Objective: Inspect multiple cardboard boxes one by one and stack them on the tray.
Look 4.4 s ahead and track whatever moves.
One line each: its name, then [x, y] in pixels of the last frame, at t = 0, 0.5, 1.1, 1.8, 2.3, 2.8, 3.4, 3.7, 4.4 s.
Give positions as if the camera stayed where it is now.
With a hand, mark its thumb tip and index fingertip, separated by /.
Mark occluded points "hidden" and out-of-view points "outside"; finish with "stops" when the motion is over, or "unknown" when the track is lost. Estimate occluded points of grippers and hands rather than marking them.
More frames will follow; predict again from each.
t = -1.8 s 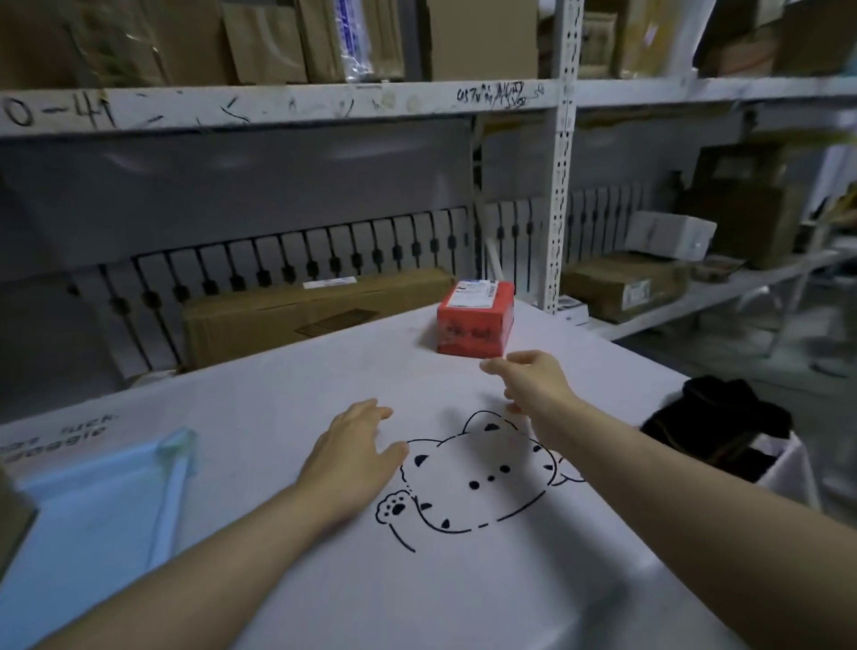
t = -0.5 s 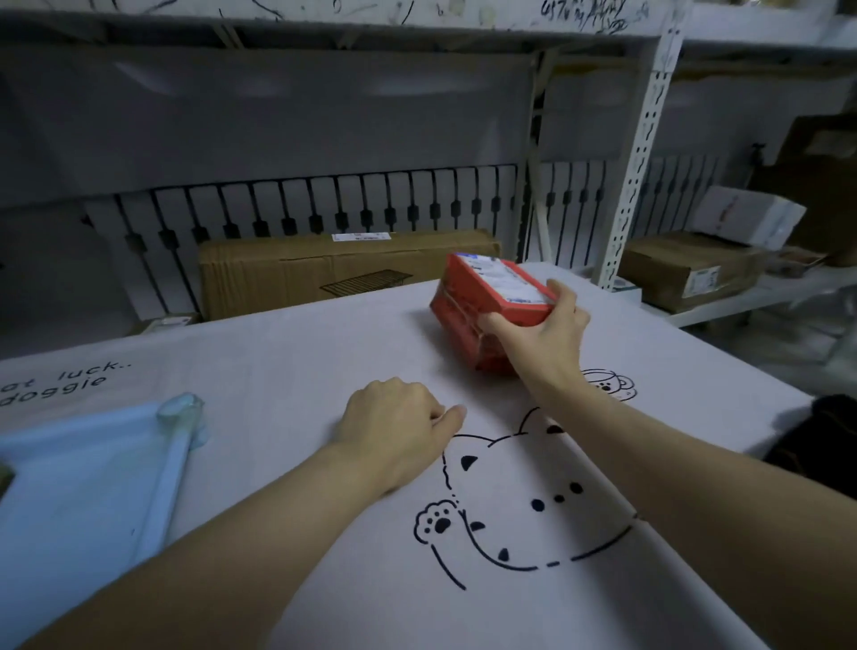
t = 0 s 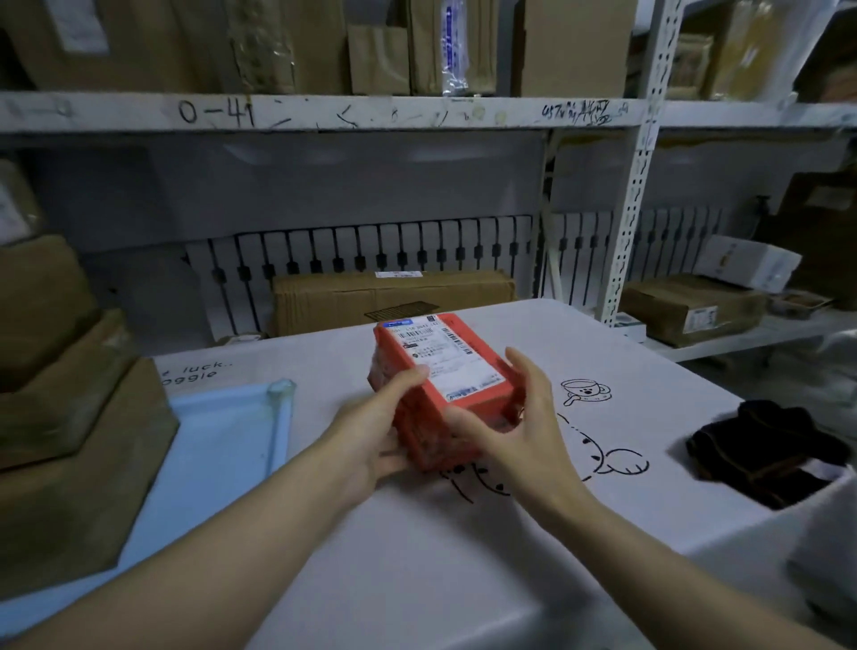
red cardboard box with white label: [443, 387] [396, 402] [391, 438] [392, 426] [388, 418] [398, 423] [384, 430] [372, 417] [382, 429]
left hand: [435, 374]/[432, 393] [361, 450]/[351, 387] [338, 522]/[325, 372] [343, 505]/[331, 369] [348, 488]/[329, 369] [354, 465]/[305, 316] [354, 482]/[362, 345] [351, 489]/[333, 355] [350, 490]/[286, 337]
right hand: [444, 414]/[499, 348] [443, 430]/[423, 424] [432, 533]/[417, 428] [436, 516]/[422, 405] [434, 503]/[438, 396] [434, 479]/[468, 346] [404, 485]/[414, 322] [418, 480]/[471, 314] [425, 468]/[432, 354]

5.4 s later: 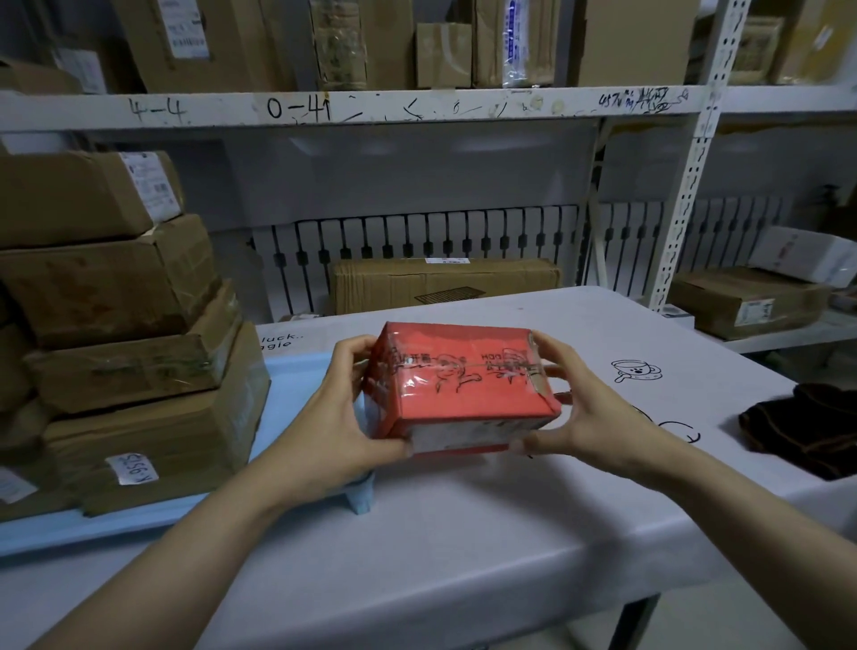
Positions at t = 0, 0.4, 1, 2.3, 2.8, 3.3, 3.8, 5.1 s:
red cardboard box with white label: [462, 386] [464, 380] [474, 380] [471, 407] [481, 391] [477, 400] [493, 381] [388, 153]
left hand: [419, 454]/[394, 347] [425, 443]/[386, 324] [442, 439]/[440, 329] [479, 478]/[429, 357] [449, 445]/[417, 380] [462, 438]/[419, 371] [423, 414]/[433, 423] [348, 101]/[353, 126]
right hand: [513, 448]/[523, 333] [515, 440]/[517, 345] [500, 435]/[497, 322] [554, 409]/[525, 387] [532, 440]/[554, 378] [535, 418]/[544, 373] [596, 384]/[538, 380] [459, 103]/[412, 130]

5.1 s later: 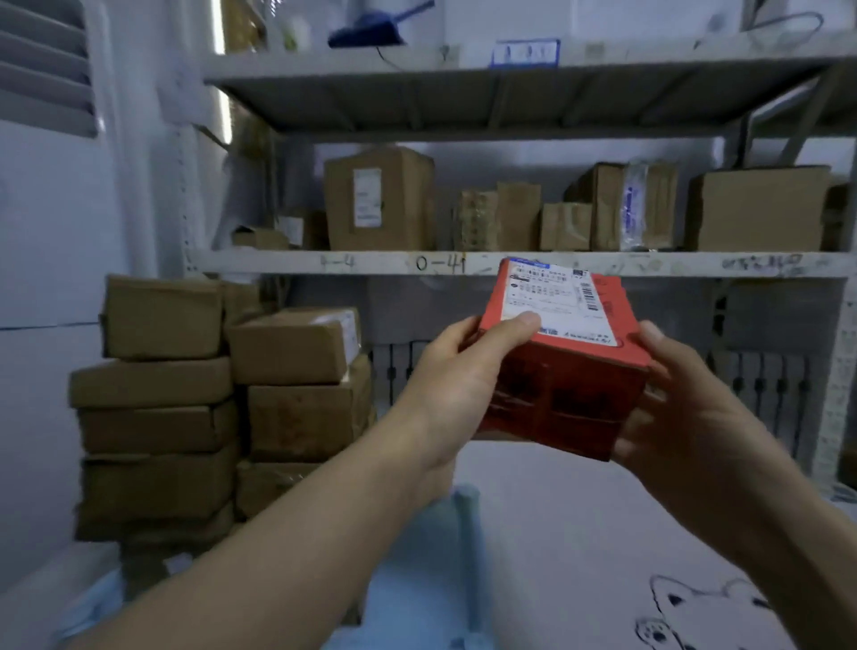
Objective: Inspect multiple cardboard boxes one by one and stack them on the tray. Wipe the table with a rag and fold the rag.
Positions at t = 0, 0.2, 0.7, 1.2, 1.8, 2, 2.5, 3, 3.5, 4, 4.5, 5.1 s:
red cardboard box with white label: [562, 355] [508, 298] [359, 257] [314, 289] [314, 278] stops
dark brown rag: outside outside outside outside outside outside outside outside [691, 498] [632, 526] [703, 631] [641, 606]
left hand: [541, 323]/[529, 326] [484, 230]/[478, 256] [221, 302]/[170, 237] [199, 330]/[157, 267] [211, 320]/[145, 251] [250, 306]/[189, 221] [580, 581]/[557, 508] outside/[703, 638] [725, 566]/[637, 477] [623, 493]/[630, 503] [574, 556]/[535, 541] outside/[515, 646]
right hand: [634, 330]/[580, 335] [557, 250]/[522, 266] [355, 195]/[350, 227] [300, 201]/[301, 277] [343, 235]/[335, 288] [373, 245]/[378, 290] [638, 510]/[652, 506] outside [744, 440]/[738, 470] [637, 417]/[624, 450] [787, 541]/[838, 553] [556, 566]/[585, 539]

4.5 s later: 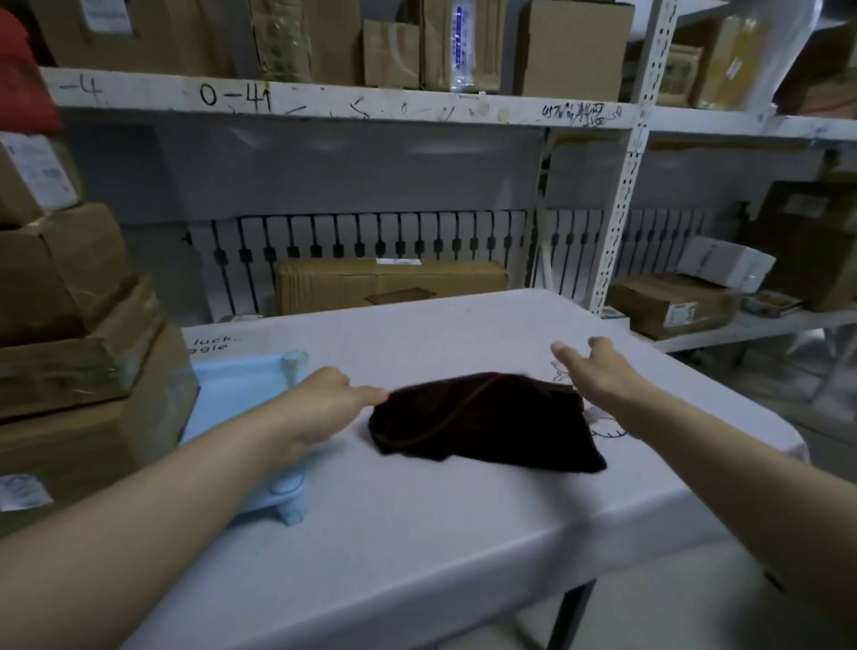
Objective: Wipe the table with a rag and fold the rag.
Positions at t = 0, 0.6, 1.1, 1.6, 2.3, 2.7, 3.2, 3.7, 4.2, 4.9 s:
dark brown rag: [489, 421] [448, 417] [400, 441] [359, 398] [491, 480] outside outside [458, 519] [404, 409] [581, 392]
left hand: [386, 389]/[358, 387] [376, 491]/[335, 475] [362, 445]/[319, 416] [329, 487]/[280, 457] [172, 581]/[175, 510] outside outside [376, 497]/[373, 448] [344, 419]/[336, 416] [379, 446]/[370, 450]
right hand: [554, 342]/[588, 345] [383, 405]/[413, 379] [354, 451]/[352, 415] [304, 409]/[310, 374] [457, 471]/[446, 431] outside/[236, 622] outside [466, 494]/[420, 491] [377, 400]/[355, 388] [549, 382]/[542, 363]

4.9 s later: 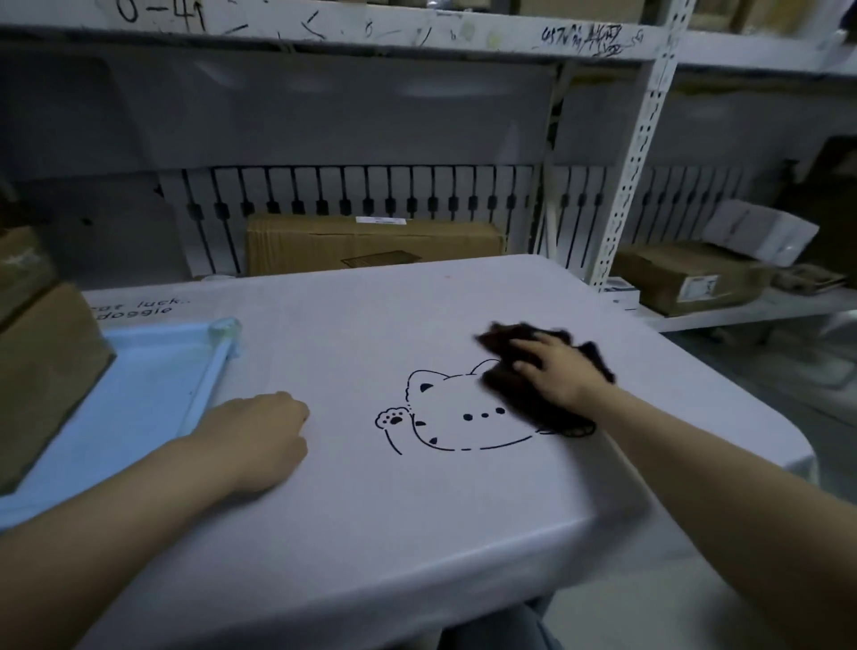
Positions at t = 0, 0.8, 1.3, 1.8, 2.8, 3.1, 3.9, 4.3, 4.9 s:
dark brown rag: [546, 377] [432, 308] [405, 291] [454, 331] [625, 343] [722, 410] [565, 414] [486, 358] [393, 482]
left hand: [298, 430]/[290, 434] [338, 361]/[296, 345] [343, 359]/[305, 347] [340, 353]/[307, 333] [499, 349]/[472, 324] [470, 361]/[457, 346] [349, 463]/[324, 448] [336, 444]/[313, 426] [296, 434]/[284, 403]
right hand: [515, 362]/[513, 340] [398, 297]/[407, 291] [380, 280]/[376, 274] [423, 320]/[418, 304] [597, 324]/[600, 313] [679, 378]/[694, 359] [533, 399]/[529, 372] [446, 343]/[459, 339] [370, 432]/[352, 427]

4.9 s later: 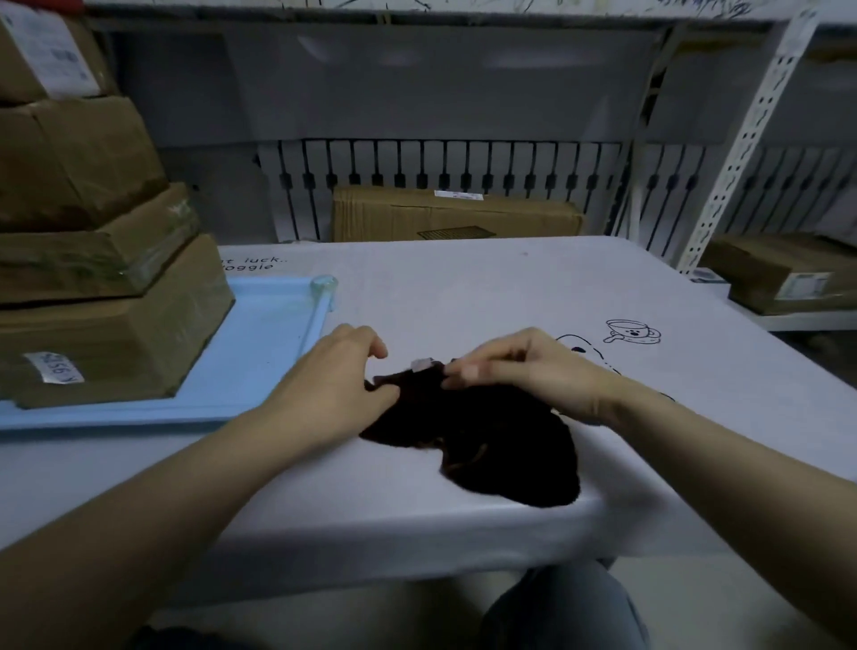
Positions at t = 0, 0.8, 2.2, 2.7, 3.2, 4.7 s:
dark brown rag: [482, 432] [502, 356] [493, 288] [488, 389] [473, 358] [609, 354]
left hand: [398, 378]/[385, 351] [459, 287]/[449, 288] [425, 278]/[440, 267] [417, 382]/[432, 371] [431, 403]/[431, 374] [273, 410]/[266, 377]
right hand: [464, 383]/[447, 378] [511, 234]/[511, 216] [564, 289]/[561, 281] [557, 387]/[546, 378] [519, 412]/[507, 385] [566, 328]/[578, 312]

